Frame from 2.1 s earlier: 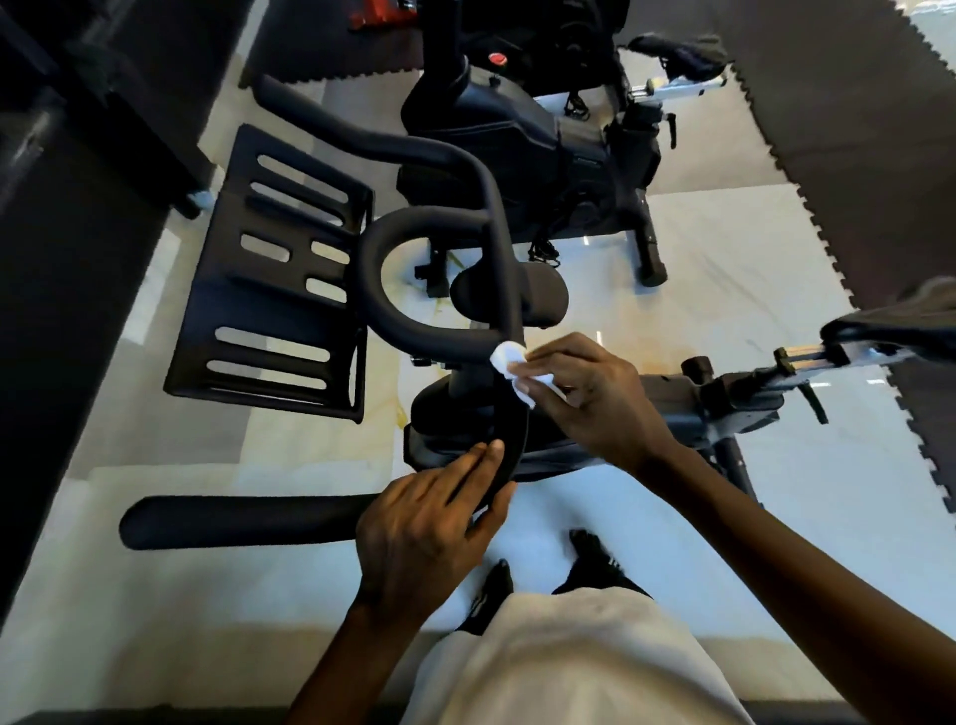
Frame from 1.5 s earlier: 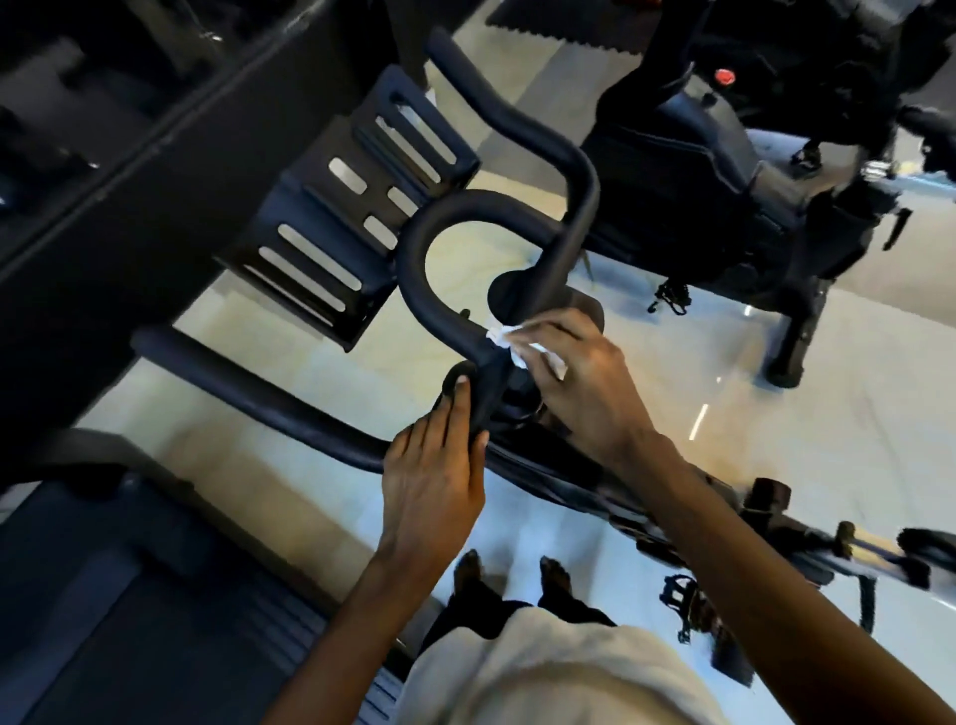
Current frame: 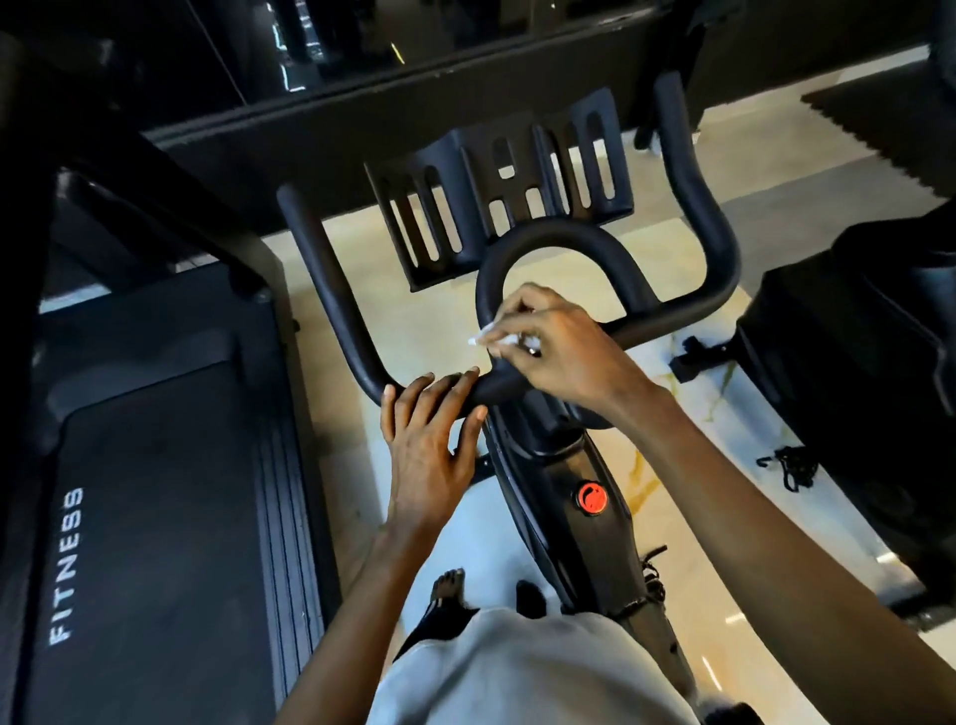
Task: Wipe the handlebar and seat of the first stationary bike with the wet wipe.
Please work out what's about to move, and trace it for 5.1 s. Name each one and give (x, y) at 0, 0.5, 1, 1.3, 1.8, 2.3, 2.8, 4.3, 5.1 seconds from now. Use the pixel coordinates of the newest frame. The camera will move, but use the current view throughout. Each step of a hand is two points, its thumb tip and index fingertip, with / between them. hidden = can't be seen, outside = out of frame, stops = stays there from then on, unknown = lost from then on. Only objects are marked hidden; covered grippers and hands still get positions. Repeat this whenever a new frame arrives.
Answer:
white wet wipe: (502, 338) (509, 341) (495, 261) (492, 290) (539, 226) (536, 235) (499, 288) (520, 260) (548, 230)
left hand: (475, 407)/(465, 371) (490, 386)/(482, 367) (497, 379)/(479, 345) (500, 385)/(480, 345) (513, 332)/(472, 287) (515, 327)/(472, 283) (512, 380)/(462, 323) (531, 343)/(483, 287) (517, 317)/(475, 258)
right hand: (500, 349)/(484, 336) (506, 344)/(491, 332) (496, 261)/(491, 248) (503, 301)/(483, 281) (539, 229)/(533, 212) (526, 236)/(518, 218) (499, 312)/(487, 295) (509, 271)/(518, 242) (540, 243)/(542, 214)

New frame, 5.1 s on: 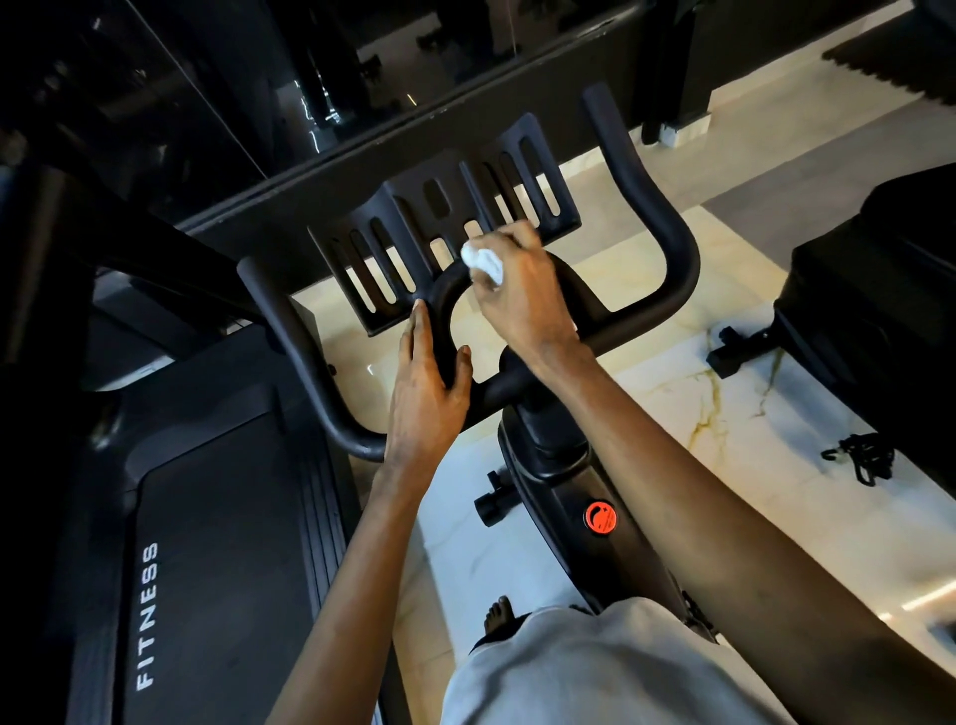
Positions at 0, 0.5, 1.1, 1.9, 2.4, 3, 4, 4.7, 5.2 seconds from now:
white wet wipe: (482, 260) (489, 259) (527, 255) (583, 288) (591, 317) (607, 333) (528, 342) (500, 352) (544, 411)
left hand: (461, 349)/(414, 298) (464, 340)/(422, 288) (463, 343)/(421, 292) (466, 343)/(421, 291) (478, 357)/(421, 298) (495, 411)/(449, 329) (472, 420)/(414, 331) (470, 424)/(417, 335) (472, 418)/(479, 374)
right hand: (475, 274)/(475, 245) (484, 268)/(481, 242) (516, 266)/(511, 241) (570, 295)/(561, 279) (573, 321)/(570, 310) (594, 335)/(598, 319) (508, 348)/(511, 332) (488, 358)/(486, 354) (534, 406)/(541, 394)

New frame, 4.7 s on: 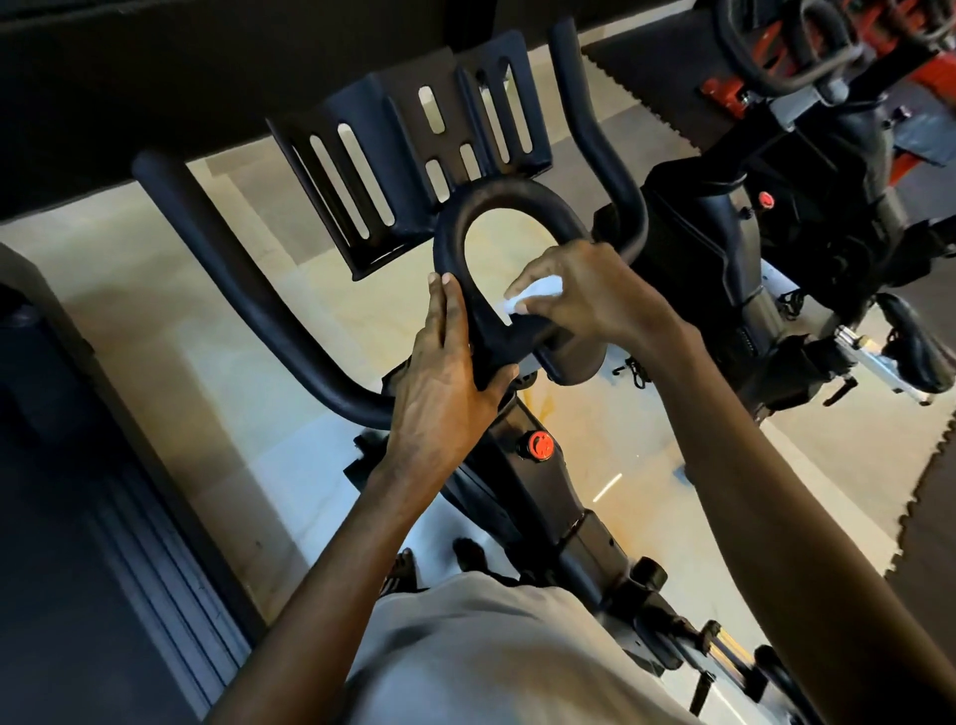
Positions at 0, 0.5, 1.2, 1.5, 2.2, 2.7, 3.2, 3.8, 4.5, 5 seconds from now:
white wet wipe: (535, 292) (581, 346) (600, 352) (606, 341) (594, 356) (585, 295) (638, 272) (650, 248) (668, 222) (664, 210)
left hand: (517, 369)/(442, 275) (516, 363)/(509, 316) (539, 344)/(527, 286) (540, 345)/(525, 288) (532, 349)/(522, 294) (534, 346)/(521, 284) (575, 309)/(555, 274) (596, 290)/(575, 242) (613, 276)/(592, 246) (623, 267)/(596, 239)
right hand: (523, 299)/(514, 295) (571, 343)/(575, 331) (591, 345)/(593, 331) (597, 336)/(594, 322) (579, 358)/(578, 340) (579, 294)/(568, 276) (626, 264)/(635, 261) (645, 255)/(644, 234) (669, 225)/(668, 206) (665, 218)/(660, 200)

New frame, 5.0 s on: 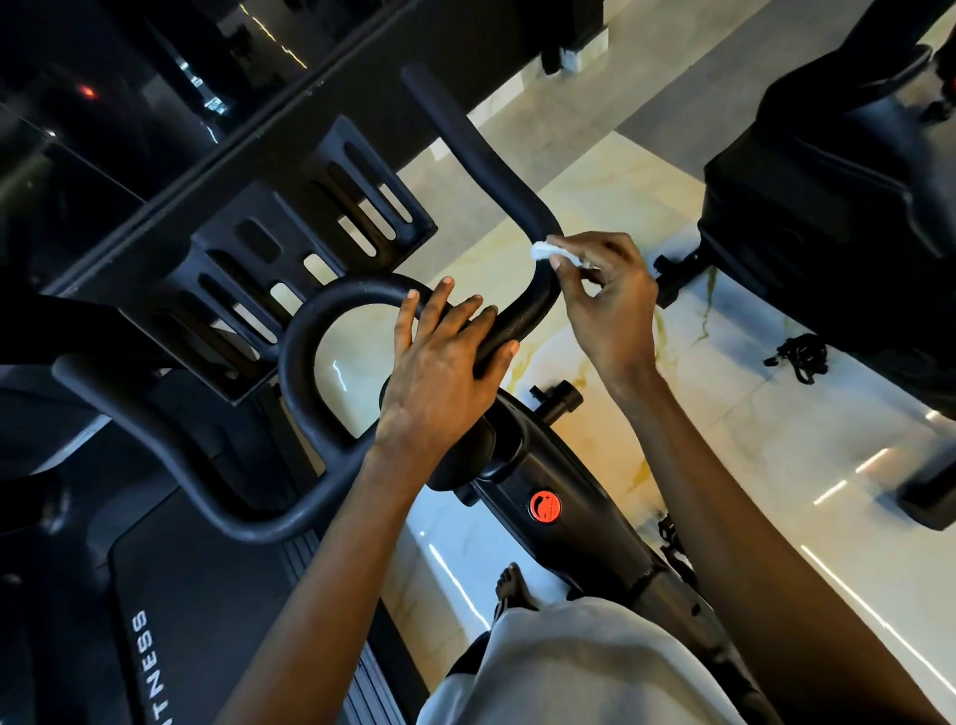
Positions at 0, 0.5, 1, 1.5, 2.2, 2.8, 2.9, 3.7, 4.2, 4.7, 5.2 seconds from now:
white wet wipe: (559, 254) (546, 246) (520, 215) (518, 203) (492, 175) (475, 157) (488, 168) (455, 82) (421, 86) (418, 95) (449, 130)
left hand: (507, 340)/(483, 307) (511, 338)/(491, 311) (483, 326)/(473, 290) (448, 285)/(422, 259) (445, 280)/(427, 255) (416, 243)/(404, 225) (417, 244)/(410, 227) (414, 244)/(411, 223) (416, 244)/(414, 224) (417, 245)/(415, 226) (393, 239)/(378, 207)
right hand: (562, 264)/(551, 243) (555, 250)/(536, 230) (546, 224)/(517, 222) (540, 207)/(515, 185) (503, 177)/(492, 165) (491, 159)/(479, 149) (499, 169)/(488, 161) (462, 90)/(468, 94) (429, 92)/(427, 74) (421, 97)/(418, 80) (447, 147)/(446, 127)

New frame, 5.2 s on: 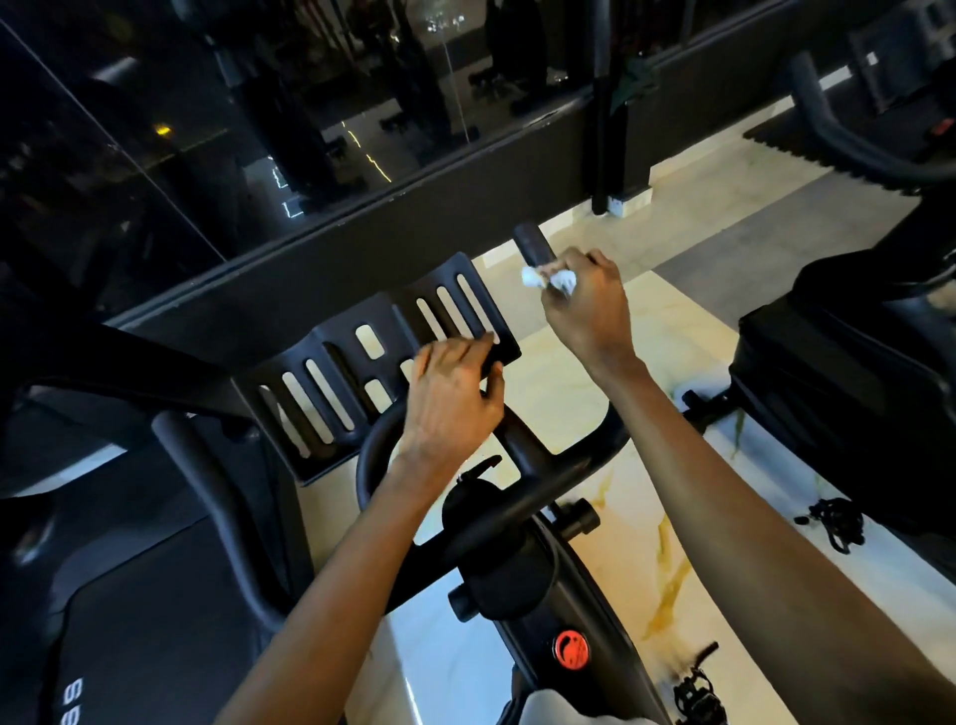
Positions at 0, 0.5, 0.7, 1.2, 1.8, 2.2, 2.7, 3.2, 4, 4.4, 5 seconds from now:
white wet wipe: (547, 278) (466, 282) (471, 302) (473, 351) (462, 354) (434, 309) (417, 292) (446, 281) (451, 275) (472, 334) (412, 312)
left hand: (486, 362)/(476, 330) (385, 328)/(372, 277) (367, 332)/(361, 285) (372, 334)/(362, 286) stops
right hand: (543, 291)/(544, 275) (475, 289)/(462, 275) (493, 313)/(473, 299) (474, 361)/(467, 344) (444, 365)/(446, 354) (429, 324)/(419, 307) (423, 301)/(404, 272) (465, 285)/(449, 280) (466, 280)/(452, 270) (482, 338)/(473, 333) (420, 323)/(413, 317)

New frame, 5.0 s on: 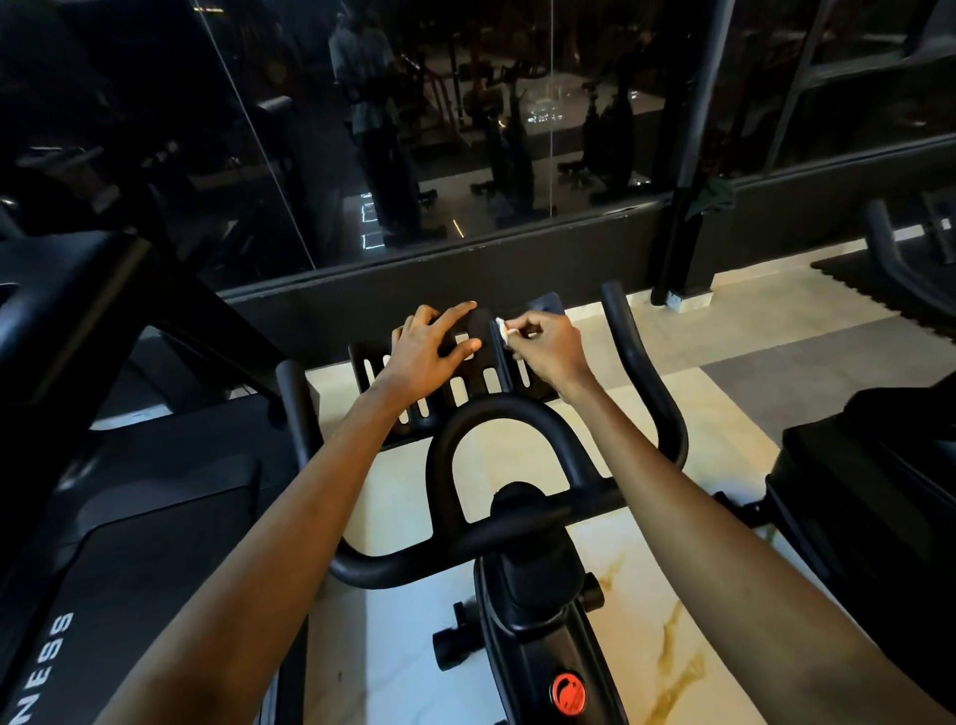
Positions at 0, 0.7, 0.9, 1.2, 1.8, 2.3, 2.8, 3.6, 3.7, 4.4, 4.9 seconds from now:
white wet wipe: (506, 330) (513, 358) (488, 336) (494, 368) (467, 331) (462, 370) (456, 346) (453, 357) (454, 369) (477, 375) (423, 342)
left hand: (474, 343)/(469, 303) (429, 339)/(434, 307) (417, 353)/(420, 315) (407, 363)/(414, 315) (402, 354)/(411, 325) (401, 353)/(411, 323) (401, 354)/(411, 325) (399, 355)/(409, 327) (399, 355)/(409, 328) (399, 357)/(409, 330) (364, 345)/(383, 333)
right hand: (511, 341)/(506, 335) (520, 360)/(515, 352) (498, 340)/(488, 333) (503, 358)/(494, 353) (475, 335)/(467, 328) (471, 368)/(462, 359) (465, 352)/(459, 340) (457, 376)/(450, 365) (460, 388)/(449, 381) (475, 383)/(470, 375) (428, 359)/(422, 348)

